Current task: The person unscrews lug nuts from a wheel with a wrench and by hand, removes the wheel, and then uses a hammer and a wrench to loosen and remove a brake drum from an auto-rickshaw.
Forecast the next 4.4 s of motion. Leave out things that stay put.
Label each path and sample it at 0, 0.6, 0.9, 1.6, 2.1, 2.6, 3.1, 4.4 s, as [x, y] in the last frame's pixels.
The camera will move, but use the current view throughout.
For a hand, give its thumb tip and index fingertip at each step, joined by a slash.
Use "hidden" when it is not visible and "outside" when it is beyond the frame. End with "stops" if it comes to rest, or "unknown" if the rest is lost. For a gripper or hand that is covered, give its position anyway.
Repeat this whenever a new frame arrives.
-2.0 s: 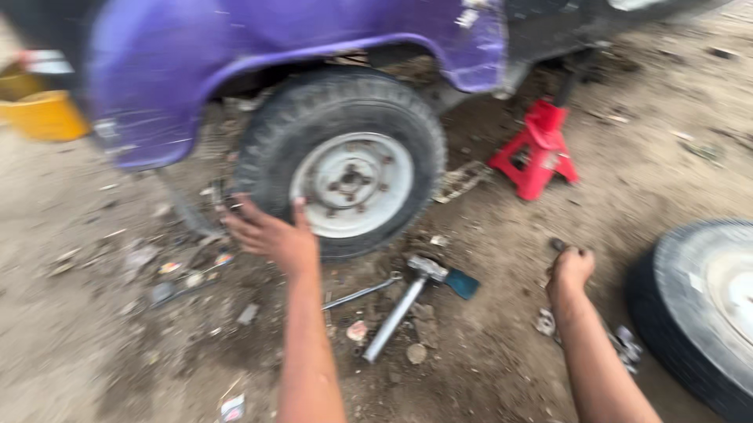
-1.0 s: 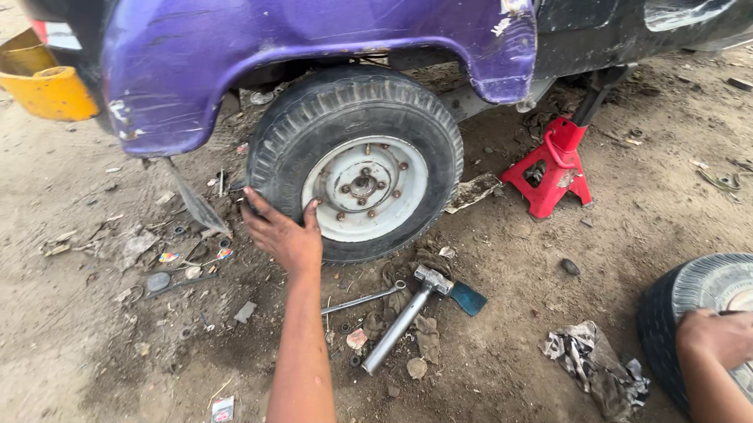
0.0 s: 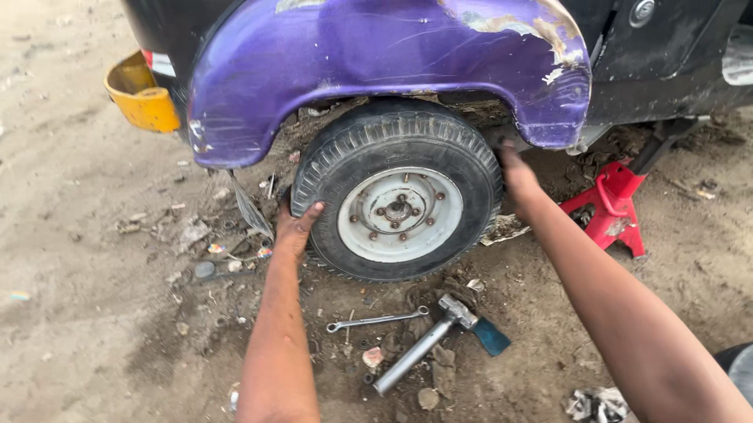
black tire with white rim: [398, 200] [400, 208] [403, 243] [493, 259] [563, 320] [573, 300] [553, 308] [553, 308]
left hand: [326, 207]/[297, 186] [325, 212]/[304, 198] [328, 245]/[303, 222] [398, 277]/[363, 264] [518, 358]/[458, 319] [505, 334]/[481, 295] [338, 204]/[331, 191] [365, 256]/[357, 252]
right hand: [514, 146]/[496, 156] [505, 164]/[480, 168] [518, 208]/[496, 207] [630, 201]/[614, 207] [529, 211]/[537, 208] outside [560, 249]/[577, 201] unknown

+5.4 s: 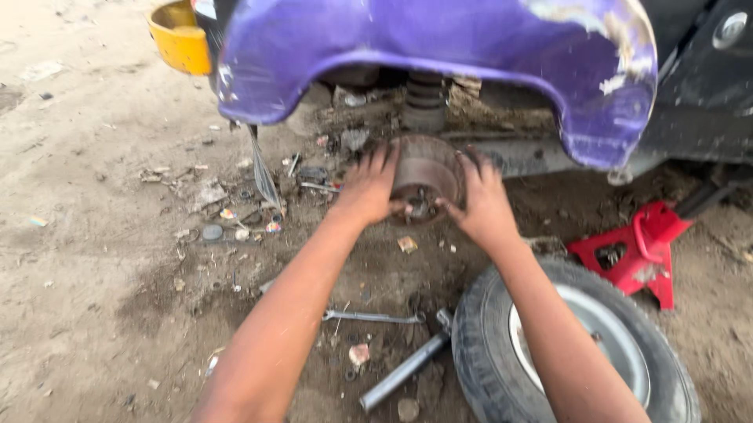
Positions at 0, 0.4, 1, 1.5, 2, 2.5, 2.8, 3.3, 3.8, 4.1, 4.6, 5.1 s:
black tire with white rim: [573, 352] [573, 352] [573, 352] [573, 352] [573, 352] [573, 352] [573, 352] [570, 357] [524, 349] [349, 329] [149, 330] [149, 330]
rusty brake drum: [421, 179] [423, 169] [409, 166] [405, 175] [410, 170] [405, 179] [417, 174] stops
left hand: [405, 212]/[394, 137] [407, 220]/[402, 143] [396, 194]/[400, 150] [422, 219]/[378, 159] [377, 204]/[396, 154] [374, 215]/[381, 159] [418, 248]/[392, 212] [494, 323]/[467, 318] [436, 338]/[410, 333] [230, 393]/[210, 397] [233, 303]/[171, 297] [367, 270]/[344, 233]
right hand: [438, 205]/[460, 152] [405, 206]/[453, 153] [425, 196]/[454, 166] [407, 200]/[404, 156] [409, 194]/[414, 150] [425, 205]/[403, 162] [537, 289]/[528, 265] [668, 360]/[664, 375] [595, 329]/[579, 341] [452, 275]/[435, 277] [436, 270]/[427, 254] [437, 322]/[447, 319]

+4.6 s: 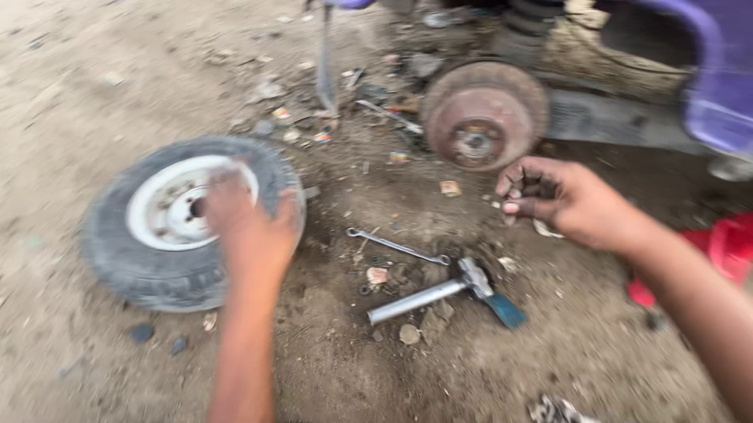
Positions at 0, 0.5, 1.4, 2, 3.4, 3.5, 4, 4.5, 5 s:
rusty brake drum: [484, 118] [484, 118] [484, 101] [481, 124] [485, 126] [484, 125] [477, 129] [478, 128] [479, 120]
left hand: [288, 194]/[234, 173] [410, 206]/[394, 167] [492, 146]/[480, 69] [461, 79]/[455, 107] [465, 91]/[445, 122] [465, 89]/[447, 117] [432, 105]/[451, 141] [442, 100]/[456, 127] [513, 103]/[473, 110]
right hand: [497, 207]/[490, 190] [463, 275]/[473, 276] [436, 272]/[449, 274] [543, 107]/[532, 142] [534, 114]/[545, 162] [534, 113]/[544, 162] [503, 106]/[555, 129] [513, 115]/[552, 139] [520, 127]/[526, 149]

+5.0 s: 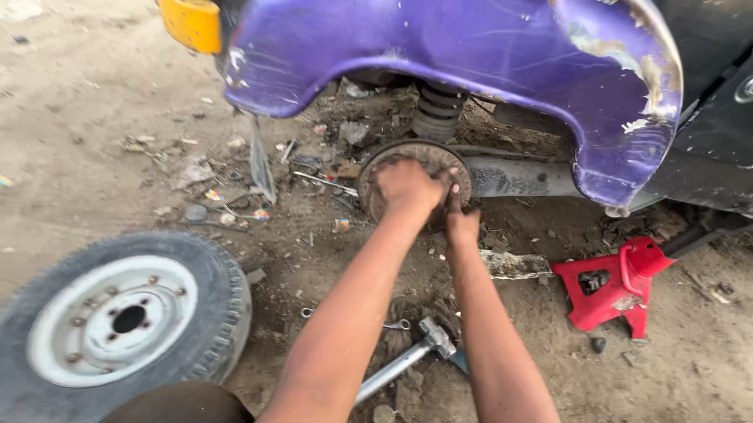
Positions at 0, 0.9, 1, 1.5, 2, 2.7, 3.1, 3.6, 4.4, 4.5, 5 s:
steel hammer: [407, 360] [397, 372] [396, 372] [391, 371] [394, 359] [418, 375] [467, 274] [462, 272] [414, 336] [404, 338] [421, 260]
left hand: [446, 173]/[411, 180] [364, 174]/[370, 176] [367, 169]/[372, 171] [379, 179]/[382, 174] [414, 182]/[389, 140] [409, 190]/[388, 149] [406, 187]/[387, 150] [406, 188]/[387, 152] [394, 199]/[373, 168] [373, 208]/[357, 199] [377, 200]/[407, 221]
right hand: [456, 189]/[465, 205] [398, 353]/[429, 347] [398, 350]/[428, 350] [407, 341]/[402, 353] [408, 336]/[407, 347] [439, 331]/[429, 339] [491, 242]/[489, 246] [472, 232]/[484, 239] [430, 299]/[429, 303] [414, 302]/[415, 302] [413, 274]/[437, 264]

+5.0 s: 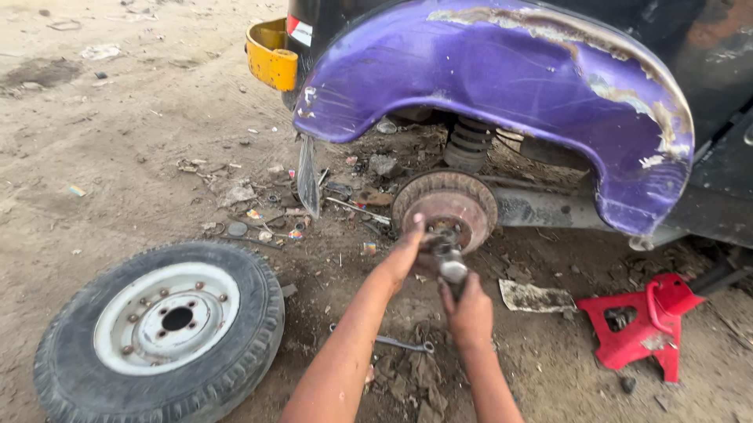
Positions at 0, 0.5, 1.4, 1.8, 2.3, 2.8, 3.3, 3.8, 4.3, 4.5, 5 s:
steel hammer: [451, 268] [450, 254] [428, 302] [421, 325] [458, 305] [440, 307] [465, 409] [448, 413] stops
left hand: [409, 218]/[434, 238] [374, 214]/[391, 224] [440, 212]/[426, 218] [391, 215]/[395, 217] [313, 235]/[316, 232] [330, 242]/[334, 237] [345, 249]/[352, 245] [422, 192]/[424, 206] [438, 206]/[399, 223] [438, 210]/[393, 226] [433, 213]/[392, 224]
right hand: [440, 286]/[462, 278] [444, 260]/[465, 256] [448, 280]/[444, 289] [425, 299]/[425, 306] [433, 290]/[436, 283] [423, 294]/[424, 285] [441, 422]/[443, 388] [476, 212]/[475, 224] [465, 211]/[492, 247] [465, 213]/[493, 248] [459, 216]/[499, 246]

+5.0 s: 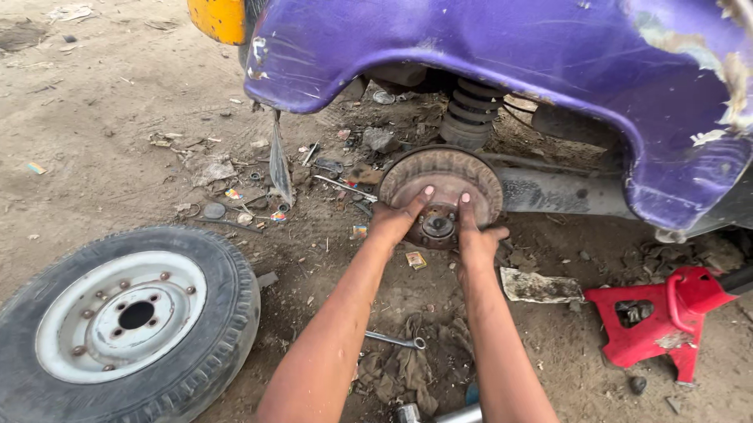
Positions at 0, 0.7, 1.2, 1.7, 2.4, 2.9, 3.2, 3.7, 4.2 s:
rusty brake drum: [441, 197] [441, 197] [431, 198] [401, 186] [435, 196] [444, 195] [437, 195] [430, 209] [402, 335]
left hand: [431, 194]/[385, 205] [429, 199]/[388, 207] [439, 201]/[411, 145] [419, 204]/[399, 158] [398, 186]/[394, 151] [404, 180]/[401, 195] [382, 177]/[398, 208] [377, 196]/[395, 214] [334, 271]/[363, 263]
right hand: [462, 198]/[508, 231] [464, 201]/[506, 224] [486, 215]/[496, 201] [441, 201]/[456, 173] [479, 194]/[488, 179] [486, 192]/[504, 181] [482, 181]/[498, 184] [494, 190]/[505, 195] [464, 318]/[446, 310]

